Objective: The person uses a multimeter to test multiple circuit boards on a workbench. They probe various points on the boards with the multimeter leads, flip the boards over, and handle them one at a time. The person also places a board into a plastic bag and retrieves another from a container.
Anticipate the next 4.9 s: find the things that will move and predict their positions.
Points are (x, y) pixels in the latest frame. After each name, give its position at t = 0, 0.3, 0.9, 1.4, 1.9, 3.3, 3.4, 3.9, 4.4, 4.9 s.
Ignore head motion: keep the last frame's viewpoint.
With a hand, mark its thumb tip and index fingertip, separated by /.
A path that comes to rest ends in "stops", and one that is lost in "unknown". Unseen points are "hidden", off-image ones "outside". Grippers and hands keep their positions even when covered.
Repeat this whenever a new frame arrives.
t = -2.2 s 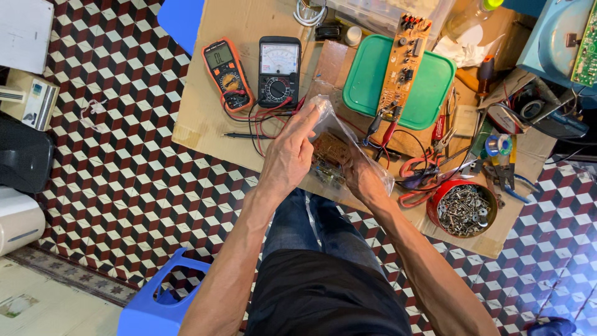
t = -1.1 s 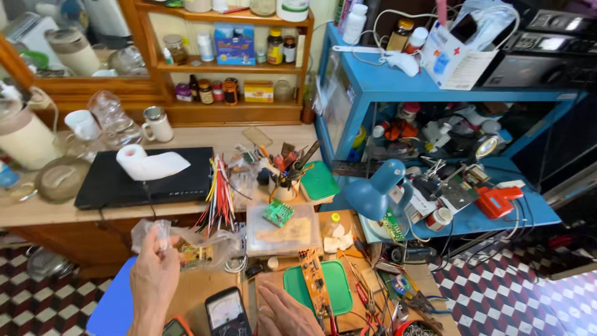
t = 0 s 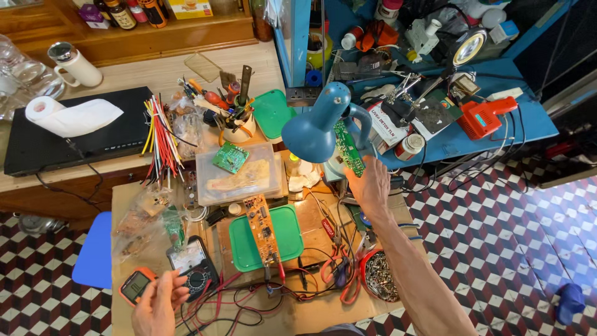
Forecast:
long green and yellow circuit board: (349, 149) (355, 148) (362, 179) (354, 209) (349, 213) (349, 225) (347, 225) (343, 237) stops
left hand: (164, 274)/(175, 275) (209, 289)/(213, 281) (320, 262)/(319, 256) (325, 276)/(323, 269) (335, 275)/(336, 267) (349, 237)/(347, 232) (348, 237)/(345, 233) (342, 247)/(340, 241) stops
right hand: (346, 170)/(364, 159) (359, 169)/(371, 153) (374, 202)/(387, 182) (378, 219)/(365, 219) (379, 222)/(365, 222) (368, 240)/(353, 251) (367, 242)/(352, 253) (373, 229)/(362, 228) (357, 239)/(352, 234) (358, 239)/(352, 235)

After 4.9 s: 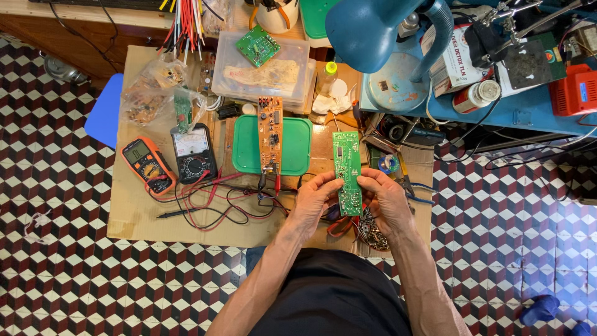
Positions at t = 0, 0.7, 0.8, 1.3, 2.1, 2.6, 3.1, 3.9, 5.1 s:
long green and yellow circuit board: (348, 174) (343, 167) (342, 162) (388, 92) (397, 90) stops
bundle of red, yellow and white wires: (186, 21) (186, 21) (186, 21) (186, 21) (186, 21) (186, 21) (186, 21) (186, 21) outside
left hand: (338, 180)/(343, 174) (334, 174)/(344, 167) (336, 167)/(344, 161) (325, 187)/(329, 177) (297, 209)/(301, 203) (301, 223)/(294, 231) (192, 172)/(191, 184) (170, 117)/(170, 117) (191, 13)/(195, 15)
right hand: (363, 176)/(358, 171) (361, 176)/(356, 170) (359, 180)/(355, 173) (415, 117)/(417, 107) (421, 142)/(429, 131) (329, 174)/(326, 187) (251, 155)/(262, 136) (206, 159)/(217, 143) (241, 168)/(247, 156)

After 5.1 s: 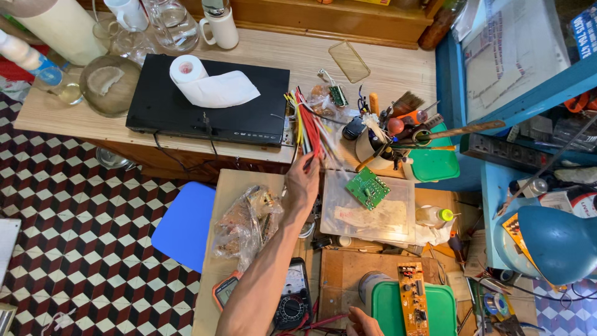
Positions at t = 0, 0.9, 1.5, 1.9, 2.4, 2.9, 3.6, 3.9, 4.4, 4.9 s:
long green and yellow circuit board with white sticker: hidden (288, 133) (288, 133) (288, 133) (289, 130) (294, 132) (288, 144) (336, 221) (426, 330) outside
bundle of red, yellow and white wires: (309, 129) (298, 65) (305, 84) stops
left hand: (317, 162)/(313, 158) (298, 87)/(299, 77) (297, 156)/(295, 154) (305, 158)/(303, 155) (289, 147)/(289, 148) (294, 148)/(296, 150) (290, 164)/(288, 161) (320, 261)/(326, 254) outside outside
right hand: (348, 317)/(353, 302) (347, 316)/(345, 299) (347, 314)/(351, 299) (350, 316)/(351, 304) (347, 316)/(350, 304) (346, 315)/(348, 302) (351, 313)/(354, 300) (375, 298)/(379, 281) outside/(428, 319) outside

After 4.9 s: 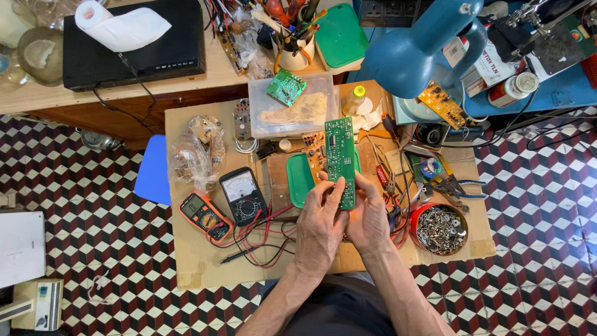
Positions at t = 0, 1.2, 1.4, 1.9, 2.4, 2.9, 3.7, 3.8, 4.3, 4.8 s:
long green and yellow circuit board with white sticker: (340, 162) (393, 158) (394, 156) (390, 157) (376, 146) (373, 161) (374, 167) stops
left hand: (344, 214)/(341, 178) (392, 190)/(387, 173) (398, 185)/(389, 166) (391, 182)/(384, 163) (381, 173)/(383, 164) (378, 177)/(382, 169) (376, 179)/(380, 175) stops
right hand: (360, 174)/(336, 166) (409, 154)/(387, 154) (410, 152)/(393, 151) (405, 154)/(393, 152) (390, 170)/(387, 158) (382, 191)/(392, 161) (381, 192)/(395, 161) (380, 193)/(395, 161) (382, 195)/(390, 166) (384, 194)/(392, 165)

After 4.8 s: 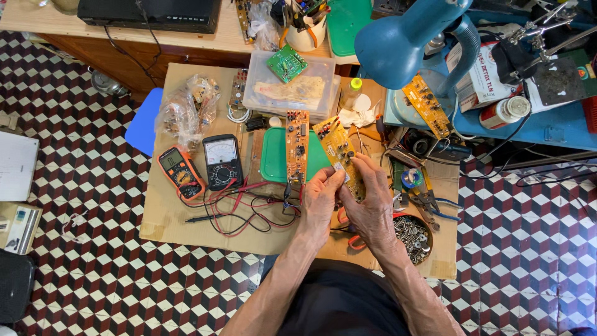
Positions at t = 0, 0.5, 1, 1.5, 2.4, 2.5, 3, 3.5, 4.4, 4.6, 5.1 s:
long green and yellow circuit board with white sticker: (339, 157) (340, 158) (341, 157) (338, 170) (220, 213) (197, 223) (165, 205) (115, 191) (150, 216) (158, 217) (153, 218)
red and black multimeter probes with leads: (255, 207) (255, 207) (255, 207) (255, 207) (255, 207) (255, 207) (255, 207) (255, 207) (218, 187) stops
left hand: (340, 172)/(345, 169) (340, 172)/(346, 169) (343, 173)/(349, 169) (337, 176)/(342, 167) (217, 221)/(219, 211) (195, 231)/(193, 222) (162, 212)/(163, 202) (111, 195)/(116, 186) (143, 216)/(146, 214) (150, 218)/(153, 216) (145, 219)/(151, 217)
right hand: (343, 187)/(354, 159) (343, 187)/(353, 160) (346, 187)/(359, 160) (359, 178)/(344, 173) (308, 233)/(304, 221) (305, 243)/(303, 233) (302, 238)/(306, 232) (238, 222)/(243, 217) (227, 202)/(224, 204) (225, 193)/(223, 195) (227, 204)/(225, 206)

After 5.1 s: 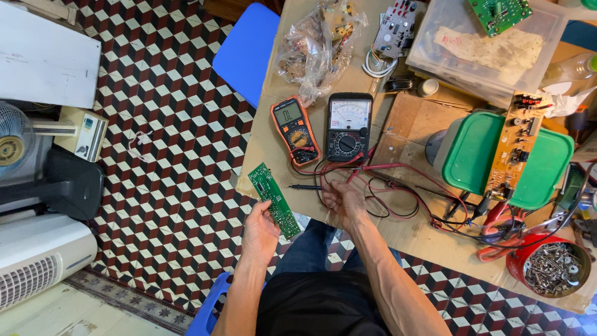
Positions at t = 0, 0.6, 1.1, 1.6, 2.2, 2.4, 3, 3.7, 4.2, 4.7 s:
long green and yellow circuit board with white sticker: (274, 201) (285, 201) (305, 196) (336, 208) (294, 172) (293, 168) (310, 162) outside outside outside
red and black multimeter probes with leads: (373, 184) (374, 186) (374, 196) (385, 213) (468, 298) (579, 330) outside outside outside (596, 221)
left hand: (266, 201)/(270, 198) (278, 201)/(282, 197) (301, 190)/(298, 193) (334, 203)/(339, 202) (292, 168)/(297, 170) (290, 162)/(296, 164) (318, 159)/(320, 153) outside outside outside/(594, 203)
right hand: (337, 182)/(332, 182) (343, 174)/(339, 173) (348, 178)/(345, 178) (363, 208)/(353, 208) (536, 335)/(516, 323) outside outside outside outside outside

